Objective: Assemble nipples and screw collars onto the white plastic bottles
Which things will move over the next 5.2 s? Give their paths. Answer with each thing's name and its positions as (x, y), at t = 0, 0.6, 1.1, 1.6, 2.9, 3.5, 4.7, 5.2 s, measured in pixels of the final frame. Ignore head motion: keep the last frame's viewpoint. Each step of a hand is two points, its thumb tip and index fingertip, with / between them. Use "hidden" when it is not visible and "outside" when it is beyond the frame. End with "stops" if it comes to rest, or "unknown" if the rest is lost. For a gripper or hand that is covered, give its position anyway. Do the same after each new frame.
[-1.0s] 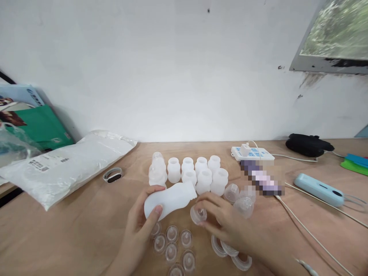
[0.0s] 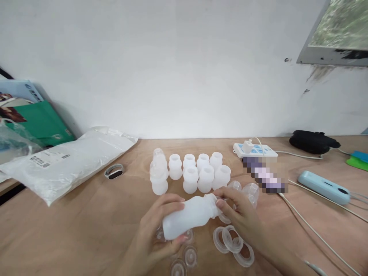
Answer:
white plastic bottle: (189, 217) (180, 202) (189, 218) (190, 219) (187, 227) (184, 221) (180, 217) (175, 223)
screw collar with fitted nipple: (215, 205) (206, 196) (216, 210) (215, 211) (213, 212) (210, 206) (210, 209) (204, 218)
clear dome cap: (235, 188) (235, 188) (235, 188) (235, 188) (235, 188) (234, 190) (224, 206) (217, 216)
left hand: (181, 228)/(184, 208) (173, 201)/(174, 194) (183, 230)/(184, 207) (186, 233)/(187, 209) (180, 241)/(182, 220) (180, 234)/(177, 214) (172, 223)/(172, 206) (174, 225)/(169, 211)
right hand: (213, 197)/(211, 206) (211, 207)/(213, 190) (215, 195)/(206, 202) (208, 202)/(210, 211) (212, 208)/(208, 208) (239, 186)/(236, 188) (224, 216)/(216, 195) (210, 230)/(207, 209)

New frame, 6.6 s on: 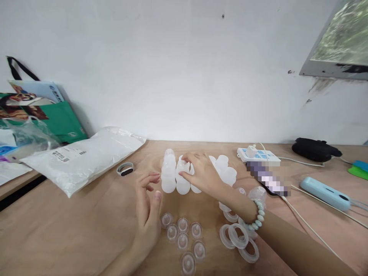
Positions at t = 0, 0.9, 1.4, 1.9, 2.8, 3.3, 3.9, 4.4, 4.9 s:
translucent screw collar: (225, 205) (226, 205) (205, 214) (199, 228) (200, 223) (196, 222) (201, 224) (212, 210) (213, 211)
clear silicone nipple: (196, 230) (196, 230) (196, 230) (196, 230) (206, 224) (206, 222) (211, 224) (213, 209) (213, 208)
left hand: (156, 189)/(159, 177) (157, 223)/(171, 223) (163, 210)/(176, 211) (179, 211)/(188, 209) (207, 236)/(202, 216) (205, 240)/(195, 213) (211, 249)/(199, 218) (186, 204)/(189, 196) (166, 195)/(175, 197)
right hand: (183, 171)/(182, 165) (222, 202)/(223, 201) (211, 219)/(207, 222) (200, 226)/(196, 227) (206, 222)/(209, 226) (214, 215)/(222, 235) (208, 232)/(201, 217) (210, 208)/(211, 202) (177, 154)/(177, 149)

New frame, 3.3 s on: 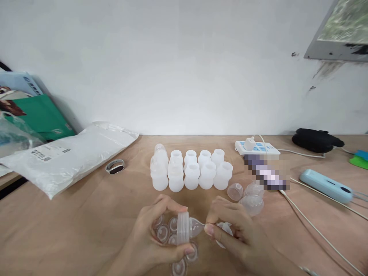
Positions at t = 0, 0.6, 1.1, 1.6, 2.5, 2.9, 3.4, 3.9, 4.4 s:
white plastic bottle: (176, 156) (176, 156) (176, 156) (176, 157) (170, 194) (176, 204) (182, 209) (189, 216) (188, 216)
translucent screw collar: (183, 228) (189, 229) (204, 211) (203, 214) (205, 209) (214, 192) (212, 200) (216, 204) (215, 204)
clear silicone nipple: (195, 227) (201, 228) (205, 209) (203, 211) (206, 207) (223, 190) (221, 197) (224, 201) (223, 202)
left hand: (194, 246)/(184, 215) (201, 255)/(190, 219) (173, 206)/(178, 196) (149, 198)/(160, 200) (168, 202)/(165, 185) (173, 205)/(173, 196) (178, 214)/(179, 202) (183, 226)/(187, 205) (184, 227)/(187, 205)
right hand: (204, 220)/(213, 240) (199, 236)/(190, 220) (204, 206)/(204, 201) (167, 150)/(168, 145) (207, 218)/(202, 208) (218, 201)/(214, 182) (211, 212)/(208, 189) (225, 186)/(208, 197) (216, 188)/(207, 189)

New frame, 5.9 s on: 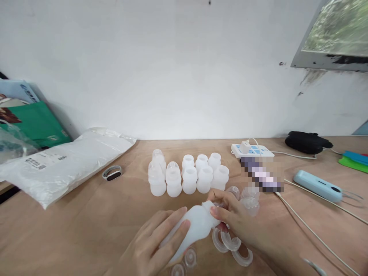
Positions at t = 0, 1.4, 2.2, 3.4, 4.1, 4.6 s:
white plastic bottle: (189, 231) (177, 221) (176, 203) (171, 167) (173, 162) (173, 162)
translucent screw collar: (212, 212) (208, 210) (203, 187) (171, 161) (173, 158) (173, 158)
clear silicone nipple: hidden (219, 208) (214, 181) hidden (173, 153) (173, 153)
translucent screw collar: (231, 239) (231, 239) (231, 239) (231, 239) (231, 239) (213, 213)
clear silicone nipple: hidden hidden (153, 228) (153, 228) (153, 228) (153, 220)
clear dome cap: (233, 194) (223, 208) (214, 180) (171, 156) stops
left hand: (180, 238)/(188, 224) (178, 233)/(174, 208) (162, 222)/(157, 186) (116, 201)/(129, 188) (139, 233)/(158, 225) (151, 223)/(154, 221)
right hand: (204, 207)/(210, 211) (227, 210)/(215, 194) (208, 187)/(202, 173) (167, 172)/(174, 165) (234, 255)/(226, 229) (218, 224)/(211, 216)

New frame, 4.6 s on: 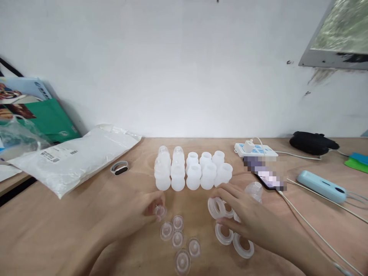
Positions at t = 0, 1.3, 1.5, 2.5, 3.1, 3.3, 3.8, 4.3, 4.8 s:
white plastic bottle: (193, 177) (193, 177) (193, 177) (193, 177) (193, 177) (193, 177) (193, 177) (193, 177) (192, 198)
translucent screw collar: (217, 207) (199, 220) (197, 220) (198, 226) (190, 225) (192, 220) (197, 218) (197, 194) (213, 202)
clear silicone nipple: (160, 212) (193, 221) (198, 219) (204, 223) (202, 225) (202, 221) (207, 220) (198, 192) (222, 199)
left hand: (158, 214)/(161, 212) (198, 220)/(195, 209) (202, 228)/(197, 207) (204, 241)/(201, 213) (198, 244)/(195, 216) (198, 237)/(197, 210) (201, 227)/(198, 205) (179, 203)/(184, 196) (192, 217)/(188, 193)
right hand: (221, 217)/(215, 210) (204, 226)/(198, 214) (203, 228)/(198, 216) (214, 220)/(209, 226) (218, 225)/(217, 234) (215, 220)/(212, 221) (201, 229)/(196, 210) (197, 198)/(196, 191) (211, 205)/(208, 191)

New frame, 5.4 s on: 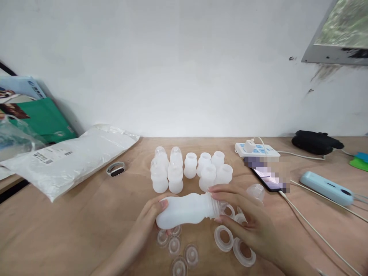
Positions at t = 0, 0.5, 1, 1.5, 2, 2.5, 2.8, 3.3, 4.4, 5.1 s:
white plastic bottle: (183, 211) (190, 220) (188, 212) (189, 213) (189, 216) (199, 234) (193, 220) (178, 198) hidden (192, 186)
translucent screw collar: (213, 205) (218, 209) (214, 206) (213, 210) (215, 217) (225, 222) (219, 207) (201, 185) hidden (197, 173)
clear silicone nipple: (223, 205) (228, 205) (225, 204) (222, 208) (226, 218) (226, 209) (226, 204) (209, 181) hidden (199, 165)
clear dome cap: (250, 207) (250, 207) (250, 207) (250, 207) (250, 207) (250, 207) (249, 207) (248, 206) (220, 208) (193, 167)
left hand: (169, 196)/(180, 205) (184, 237)/(189, 207) (180, 213)/(184, 201) (181, 210)/(186, 202) (182, 204)/(189, 209) (182, 252)/(198, 237) (185, 235)/(187, 209) (172, 204)/(172, 189) unknown
right hand: (219, 213)/(211, 198) (218, 202)/(213, 206) (215, 213)/(213, 189) (210, 211)/(207, 203) (209, 226)/(207, 208) (208, 205)/(220, 223) (221, 193)/(221, 212) (248, 198)/(262, 208) (214, 213)/(213, 201) (199, 171)/(196, 165)

